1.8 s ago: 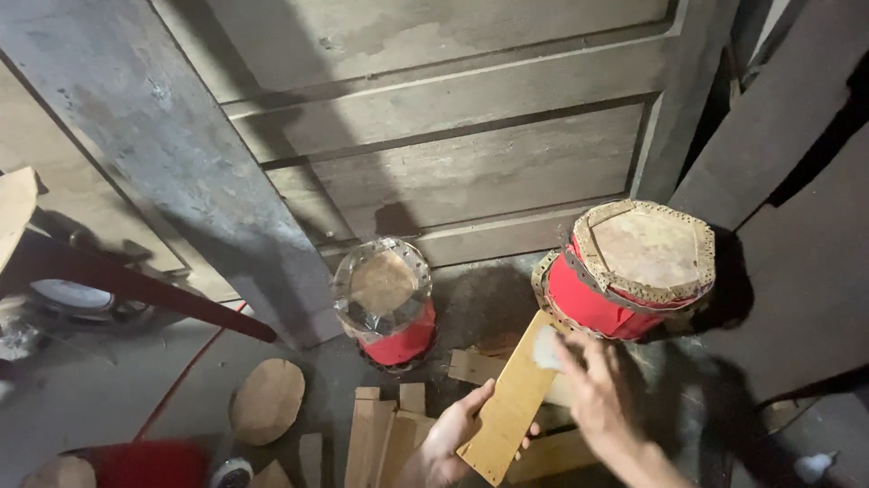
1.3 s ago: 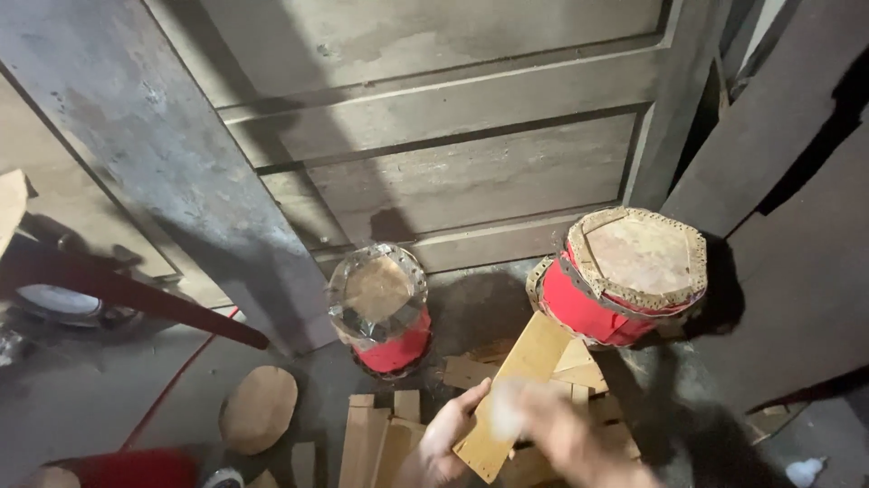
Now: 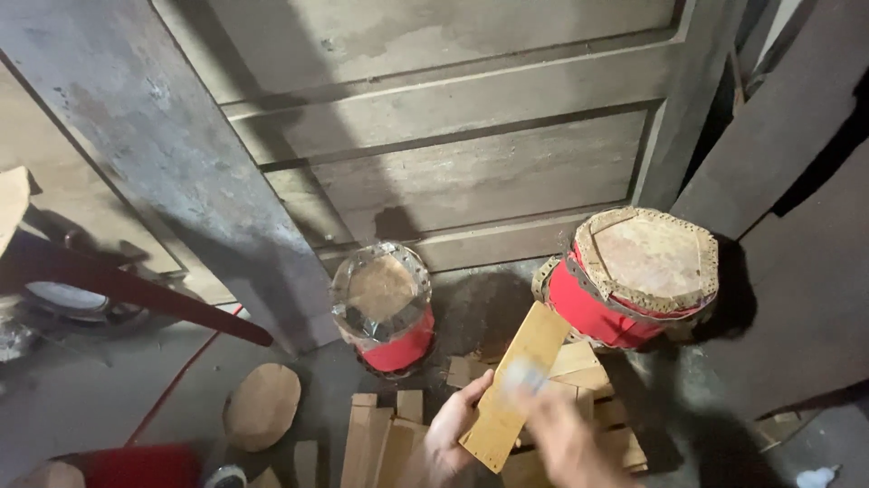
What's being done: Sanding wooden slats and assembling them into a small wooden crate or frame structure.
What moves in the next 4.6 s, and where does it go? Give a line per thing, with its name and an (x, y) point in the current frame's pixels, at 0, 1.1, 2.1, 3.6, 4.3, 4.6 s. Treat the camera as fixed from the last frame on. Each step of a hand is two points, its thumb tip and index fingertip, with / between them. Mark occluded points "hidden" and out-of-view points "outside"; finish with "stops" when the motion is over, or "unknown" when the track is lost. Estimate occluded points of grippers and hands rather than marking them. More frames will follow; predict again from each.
piece of sandpaper: (521, 382) (561, 318) (506, 430) (535, 381) (538, 354) (536, 361)
left hand: (492, 373)/(518, 383) (487, 379)/(518, 402) (489, 376)/(519, 394) (479, 375)/(514, 381) (498, 387)/(529, 401) (498, 389)/(530, 410)
right hand: (548, 410)/(521, 381) (565, 365)/(539, 327) (540, 442)/(496, 418) (552, 429)/(521, 404) (567, 402)/(532, 359) (565, 401)/(534, 360)

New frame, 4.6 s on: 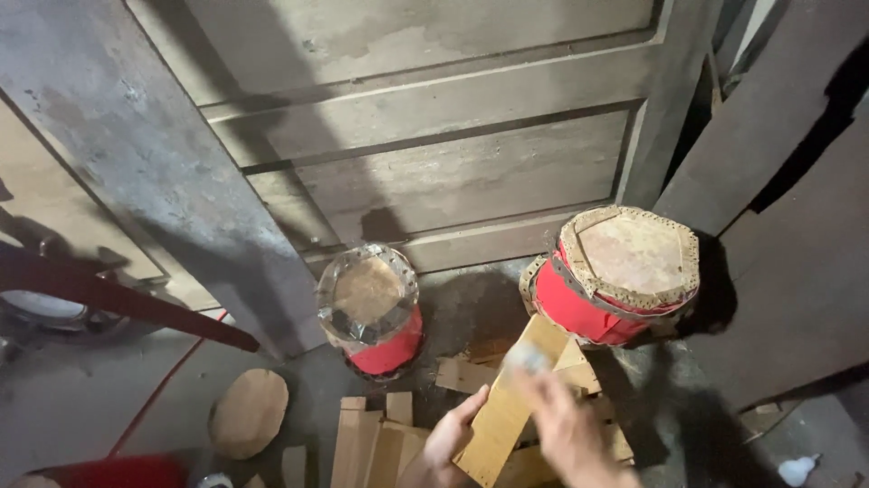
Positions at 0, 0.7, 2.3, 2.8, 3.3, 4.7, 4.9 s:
yellow wooden slat: (511, 401) (502, 394) (497, 408) (503, 408) (501, 417) (498, 410) (495, 402)
piece of sandpaper: (527, 361) (506, 410) (518, 375) (494, 437) (540, 350) (527, 386) (509, 398)
left hand: (490, 390)/(522, 410) (483, 383)/(517, 399) (495, 406)/(501, 401) (500, 414)/(507, 402) (497, 407)/(507, 399) (481, 386)/(513, 406) (478, 381)/(516, 402)
right hand: (556, 400)/(525, 360) (525, 449)/(493, 410) (546, 403)/(511, 394) (517, 445)/(489, 427) (550, 405)/(522, 371) (544, 437)/(516, 404) (533, 442)/(499, 413)

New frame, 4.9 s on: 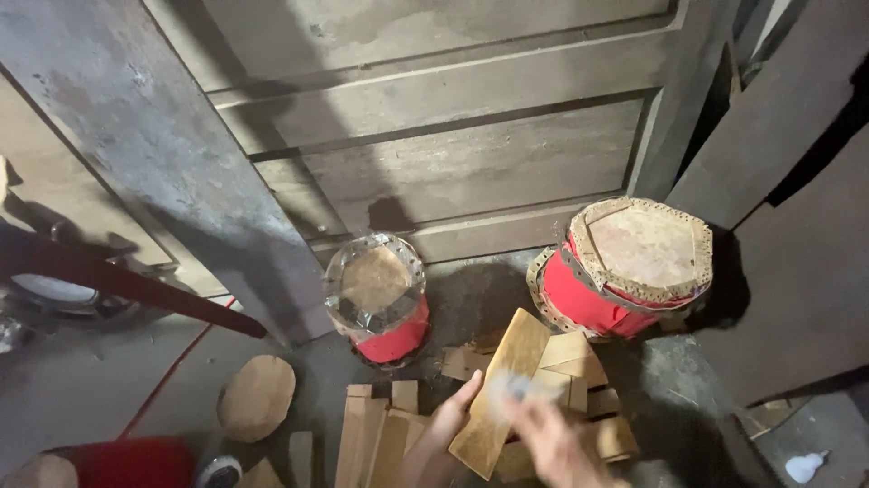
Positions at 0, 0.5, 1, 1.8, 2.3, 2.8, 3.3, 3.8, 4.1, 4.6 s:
yellow wooden slat: (500, 393) (506, 387) (503, 405) (499, 398) (500, 401) (499, 403) (507, 405) (504, 408) (565, 411) (567, 414)
piece of sandpaper: (513, 390) (482, 447) (534, 350) (544, 342) (555, 335) (540, 359) (503, 423) (550, 418) (514, 413) (507, 425)
left hand: (483, 372)/(520, 394) (487, 375)/(523, 398) (486, 386)/(518, 405) (480, 377)/(519, 395) (484, 382)/(519, 402) (480, 383)/(518, 412) (483, 398)/(496, 407) (479, 395)/(517, 403) (519, 433)/(524, 414) (519, 447)/(515, 456)
right hand: (537, 434)/(503, 404) (503, 456)/(473, 434) (552, 401)/(519, 359) (568, 388)/(535, 357) (558, 375)/(544, 348) (555, 405)/(530, 374) (492, 453)/(489, 460) (566, 412)/(555, 391) (565, 417)/(566, 421) (590, 409)/(586, 407)

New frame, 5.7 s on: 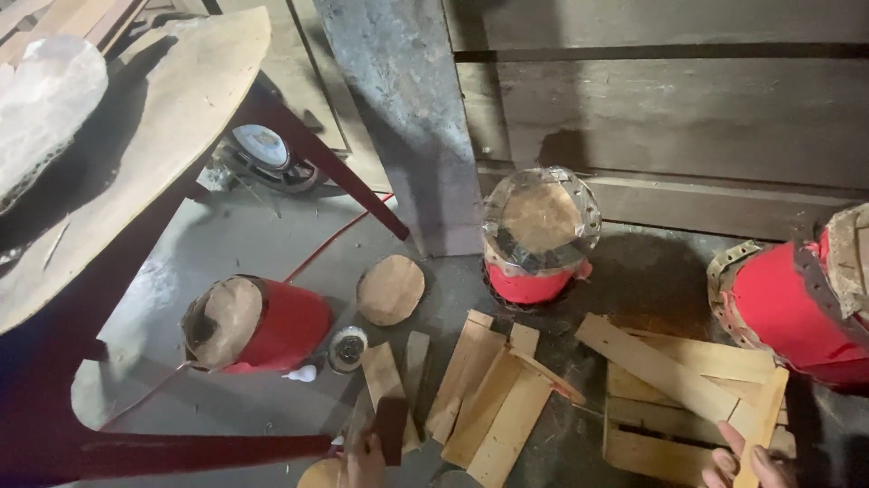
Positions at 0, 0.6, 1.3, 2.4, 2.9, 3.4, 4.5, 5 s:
yellow wooden slat: (758, 436) (734, 454) (725, 455) outside outside (757, 478) (728, 465) (732, 470)
pale wooden slat with groove: (663, 373) (663, 373) (663, 373) (663, 373) (678, 375) (495, 318) (434, 365) (434, 365)
left hand: (372, 434)/(372, 435) (509, 405)/(483, 375) (512, 403)/(494, 382) (508, 382)/(494, 355) (662, 395)/(678, 382) (470, 328)/(468, 323) (509, 412)/(489, 387) (507, 414)/(486, 396)
right hand: (755, 447)/(751, 450) (731, 450)/(707, 432) (727, 463)/(695, 435) outside/(750, 469) outside/(737, 474) (761, 484)/(723, 469) (731, 470)/(707, 450) (737, 474)/(712, 453)

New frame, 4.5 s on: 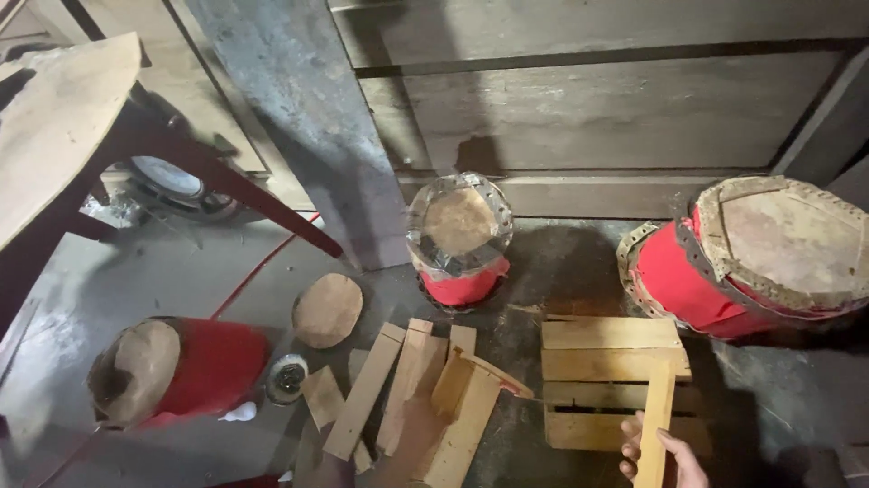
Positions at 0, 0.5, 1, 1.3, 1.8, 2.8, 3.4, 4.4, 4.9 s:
yellow wooden slat: (656, 427) (659, 430) (653, 426) (655, 428) (623, 411) (611, 408) (608, 407) (617, 397) (617, 397)
joined wooden slats with hoop: (459, 416) (462, 416) (467, 416) (467, 413) (554, 382) (568, 384) (564, 382) (576, 372) (575, 370)
left hand: (459, 415)/(439, 393) (459, 416)/(437, 402) (462, 418)/(439, 396) (458, 419)/(440, 394) (553, 383)/(534, 374) (562, 384)/(537, 368) (562, 380)/(532, 365) (572, 371)/(550, 360) (572, 372)/(544, 359)
right hand: (659, 431)/(638, 416) (663, 434)/(642, 418) (665, 431)/(632, 415) (667, 433)/(632, 416) (631, 402)/(632, 388) (626, 399)/(641, 385) (624, 398)/(641, 382) (629, 386)/(645, 370) (629, 384)/(643, 370)

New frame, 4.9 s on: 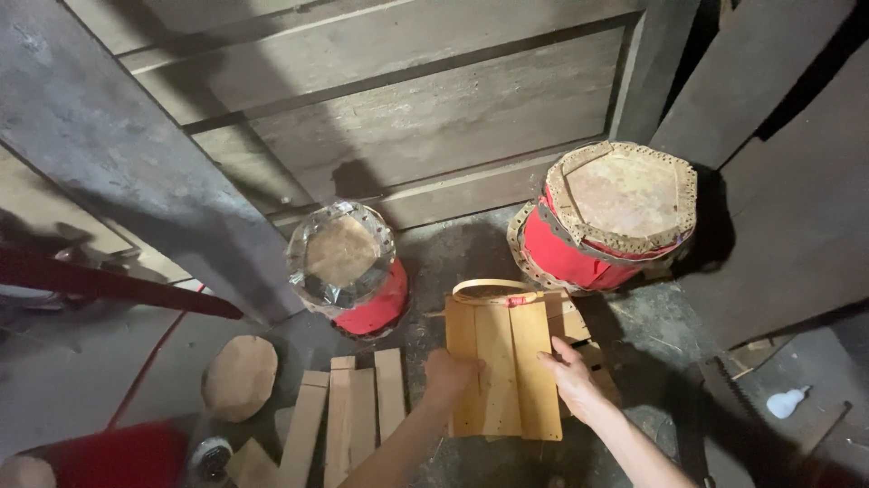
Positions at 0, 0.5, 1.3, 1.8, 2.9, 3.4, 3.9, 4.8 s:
right hand: (540, 356)/(552, 338) (540, 357)/(552, 338) (541, 359)/(550, 336) (535, 386)/(549, 344) stops

